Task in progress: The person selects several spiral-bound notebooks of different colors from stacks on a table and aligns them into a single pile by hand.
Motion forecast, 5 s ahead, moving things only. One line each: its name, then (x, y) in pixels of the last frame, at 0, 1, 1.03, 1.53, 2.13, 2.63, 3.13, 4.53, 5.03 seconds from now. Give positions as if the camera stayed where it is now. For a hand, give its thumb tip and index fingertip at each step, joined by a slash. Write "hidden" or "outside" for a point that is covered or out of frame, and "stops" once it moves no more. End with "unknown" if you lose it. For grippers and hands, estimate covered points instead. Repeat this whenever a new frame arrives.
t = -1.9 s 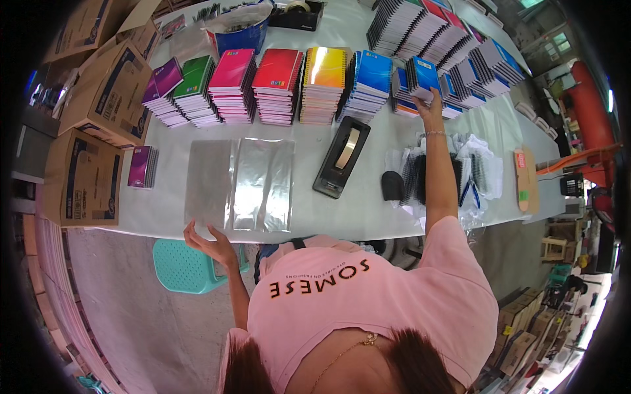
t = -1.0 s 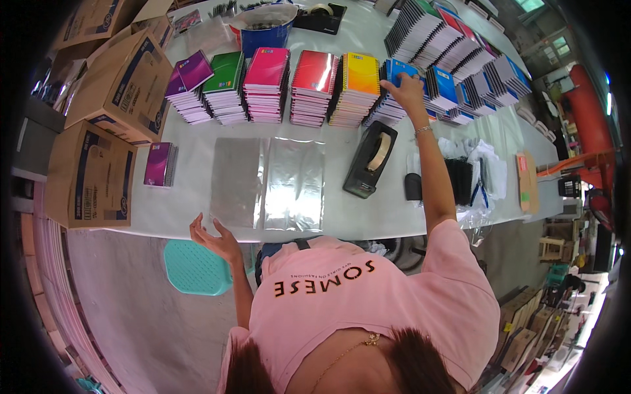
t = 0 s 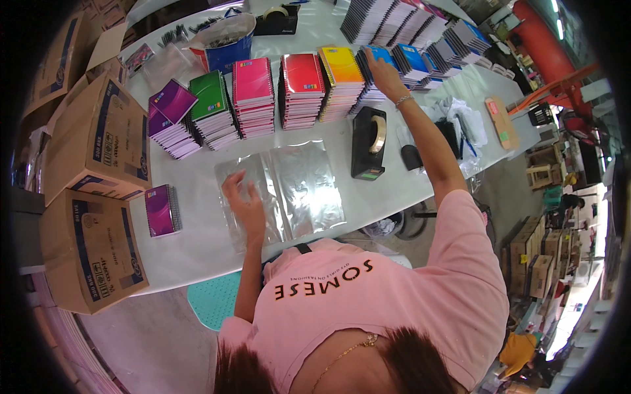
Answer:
blue spiral notebook: (379, 59) (289, 121) (287, 123) (286, 143) (306, 176) (283, 157) (260, 138) hidden (262, 167)
yellow spiral notebook: (341, 65) (342, 64) (341, 63) (333, 111) (283, 157) (248, 158) (229, 167) (237, 185) (235, 198)
red spiral notebook: (303, 74) (303, 74) (303, 74) (303, 74) (309, 66) (241, 123) (215, 131) (239, 151) (238, 168)
pink spiral notebook: (252, 80) (252, 80) (252, 80) (252, 80) (252, 80) (252, 80) (266, 72) (215, 157) (207, 183)
green spiral notebook: (208, 95) (208, 95) (208, 95) (208, 95) (208, 95) (208, 95) (208, 95) (200, 102) (200, 159)
left hand: (252, 183)/(244, 172) (285, 121)/(287, 115) (284, 123)/(285, 117) (249, 132)/(283, 128) (265, 164)/(279, 158) (238, 144)/(239, 136) (218, 147)/(218, 137) (196, 157)/(217, 146) (181, 170)/(213, 156)
right hand: (376, 69)/(371, 47) (354, 66)/(362, 52) (353, 66)/(360, 50) (342, 90)/(325, 86) (301, 57)/(308, 45) (272, 114)/(283, 124) (263, 68)/(277, 47) (234, 80)/(221, 76) (221, 127)/(208, 129)

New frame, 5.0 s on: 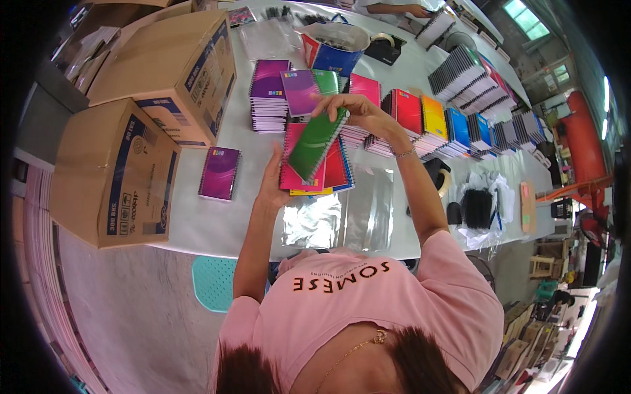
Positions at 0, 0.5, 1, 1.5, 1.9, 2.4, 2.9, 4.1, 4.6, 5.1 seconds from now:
blue spiral notebook: (348, 175) (338, 181) hidden hidden hidden (403, 200) hidden hidden hidden hidden
yellow spiral notebook: (312, 192) (314, 192) (314, 191) (318, 191) (342, 190) (377, 214) (399, 205) hidden hidden hidden
pink spiral notebook: (295, 167) (283, 169) (281, 175) (299, 173) (314, 172) hidden hidden hidden hidden hidden
green spiral notebook: (317, 144) (305, 158) (301, 157) (306, 157) (336, 156) (365, 160) (405, 170) hidden hidden hidden
purple spiral notebook: (301, 92) (299, 90) (272, 79) (272, 79) (272, 79) (272, 79) (272, 79) (272, 79) (273, 79) (278, 48)
red spiral notebook: (408, 111) (408, 111) (408, 111) (408, 110) (415, 111) (399, 188) (396, 178) (326, 205) (310, 197) (304, 196)
yellow spiral notebook: (434, 117) (434, 117) (434, 117) (434, 117) (434, 117) (434, 117) (435, 121) (309, 173) (286, 172) (278, 172)
left hand: (272, 143)/(307, 145) (299, 160)/(307, 157) (293, 160)/(300, 156) (299, 160)/(307, 155) (323, 150)/(334, 149) (350, 157)/(371, 168) (386, 175)/(386, 171) (320, 189)/(317, 170) (297, 185)/(292, 167) (259, 168)/(277, 158)
right hand: (340, 125)/(334, 122) (299, 101)/(311, 68) (294, 78)/(308, 52) (389, 119)/(401, 97) (422, 130)/(422, 114) (413, 166)/(405, 166) (431, 138)/(431, 120) (338, 100)/(340, 79) (246, 103)/(245, 86) (283, 64)/(281, 53)

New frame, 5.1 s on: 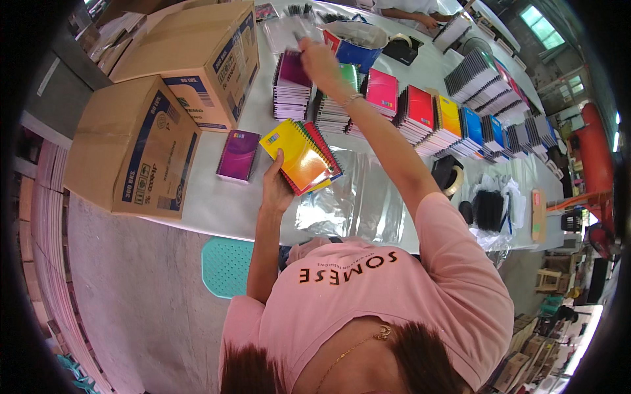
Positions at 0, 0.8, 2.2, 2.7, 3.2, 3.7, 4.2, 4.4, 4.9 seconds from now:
blue spiral notebook: hidden hidden (358, 213) (353, 216) (390, 213) (495, 175) (506, 133) (502, 127) (496, 124)
purple spiral notebook: (300, 41) (326, 183) hidden hidden hidden hidden hidden hidden hidden
yellow spiral notebook: (296, 155) (347, 175) hidden hidden hidden hidden hidden hidden hidden
left hand: (278, 150)/(295, 144) (322, 167)/(336, 169) (362, 223)/(354, 186) (357, 223)/(346, 189) (388, 214)/(379, 194) (492, 169)/(480, 158) (507, 131)/(494, 130) (504, 125)/(488, 123) (496, 123)/(471, 116)
right hand: (305, 57)/(303, 46) (367, 198)/(357, 178) (352, 216)/(366, 189) (348, 219)/(362, 192) (393, 234)/(400, 204) (493, 196)/(492, 186) (513, 140)/(507, 140) (510, 132)/(504, 132) (505, 134)/(500, 133)

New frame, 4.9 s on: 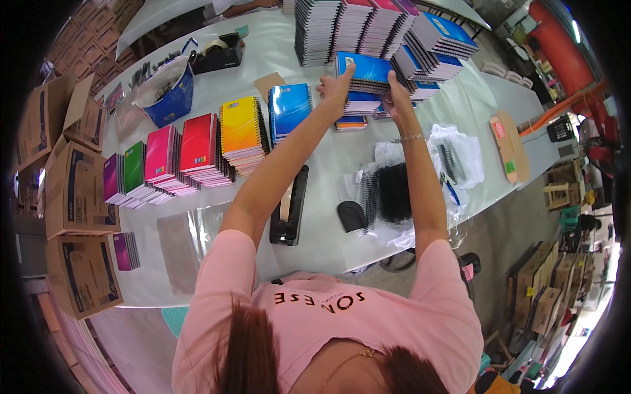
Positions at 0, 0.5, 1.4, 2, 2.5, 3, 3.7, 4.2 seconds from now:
blue spiral notebook: (290, 106) (290, 106) (282, 111) (174, 222) (174, 225) (181, 221) (179, 223) (172, 220)
yellow spiral notebook: (241, 124) (241, 124) (241, 124) (236, 119) (270, 104) (264, 104) (252, 118) (209, 145)
left hand: (358, 70)/(325, 79) (317, 191)/(298, 161) (208, 232)/(219, 216) (166, 212)/(181, 202) (169, 219)/(180, 209) (170, 215)/(185, 203) (169, 217)/(184, 205) (155, 210)/(174, 199)
right hand: (390, 74)/(386, 75) (294, 125)/(295, 105) (301, 109)/(291, 98) (217, 155)/(217, 129) (257, 113)/(262, 96) (262, 118)/(262, 99) (246, 149)/(247, 133) (197, 161)/(184, 140)

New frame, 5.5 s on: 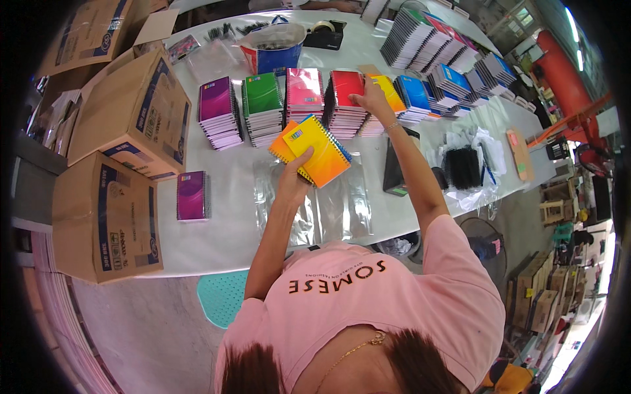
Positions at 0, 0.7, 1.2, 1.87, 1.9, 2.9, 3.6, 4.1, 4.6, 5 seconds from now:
blue spiral notebook: (344, 153) (332, 163) (352, 186) hidden hidden hidden hidden hidden hidden (325, 210)
yellow spiral notebook: (317, 151) (306, 157) (344, 185) (308, 166) (308, 167) hidden hidden hidden hidden hidden
red spiral notebook: (348, 90) (336, 85) (318, 175) (253, 131) (251, 131) (221, 154) (222, 156) (248, 145) hidden hidden
pink spiral notebook: (304, 88) (304, 88) (305, 86) (271, 161) (270, 162) (239, 199) (245, 205) hidden hidden hidden
green spiral notebook: (262, 94) (262, 94) (262, 94) (262, 94) (262, 94) (255, 179) (257, 178) (259, 155) hidden hidden
purple spiral notebook: (215, 98) (215, 98) (215, 98) (215, 98) (215, 98) (213, 99) (221, 79) (248, 186) (305, 200) (325, 177)
left hand: (311, 148)/(310, 140) (284, 147)/(297, 141) (315, 172)/(322, 168) (262, 156)/(272, 149) (263, 156)/(272, 150) (231, 169)/(241, 163) (229, 177)/(241, 166) (236, 181)/(250, 171) (277, 194)/(299, 197) (324, 216)/(306, 172)
right hand: (349, 93)/(366, 76) (345, 87)/(347, 59) (306, 91)/(313, 79) (281, 112)/(288, 94) (274, 106)/(283, 87) (204, 124)/(201, 104) (230, 81)/(225, 66) (296, 198)/(269, 178) (316, 225)/(314, 196) (326, 215)/(335, 174)

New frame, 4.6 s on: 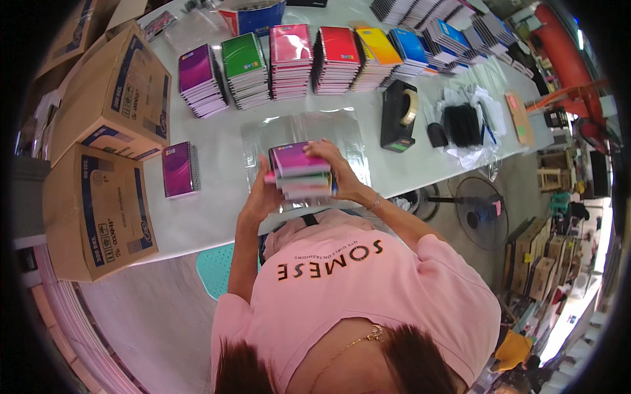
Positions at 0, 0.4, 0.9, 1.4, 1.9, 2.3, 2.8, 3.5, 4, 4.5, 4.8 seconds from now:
blue spiral notebook: hidden (321, 169) (310, 168) (309, 180) (346, 156) (455, 62) (459, 21) stops
purple spiral notebook: (299, 160) (320, 134) hidden hidden hidden hidden hidden hidden hidden hidden hidden
left hand: (267, 156)/(292, 158) (320, 176)/(297, 130) (319, 177)/(291, 144) (316, 187)/(292, 156) (348, 166)/(323, 139) (458, 66)/(431, 48) (462, 21)/(452, 21) (452, 27)/(434, 17) (295, 44)/(290, 44) (241, 156)/(239, 151) (240, 154)/(238, 147)
right hand: (311, 186)/(308, 155) (322, 175)/(330, 130) (311, 174)/(320, 137) (312, 184)/(317, 145) (363, 171)/(355, 128) (465, 77)/(457, 68) (463, 26)/(456, 32) (467, 33)/(467, 35) (400, 58)/(405, 41) (400, 65)/(395, 49) (398, 59)/(398, 48)

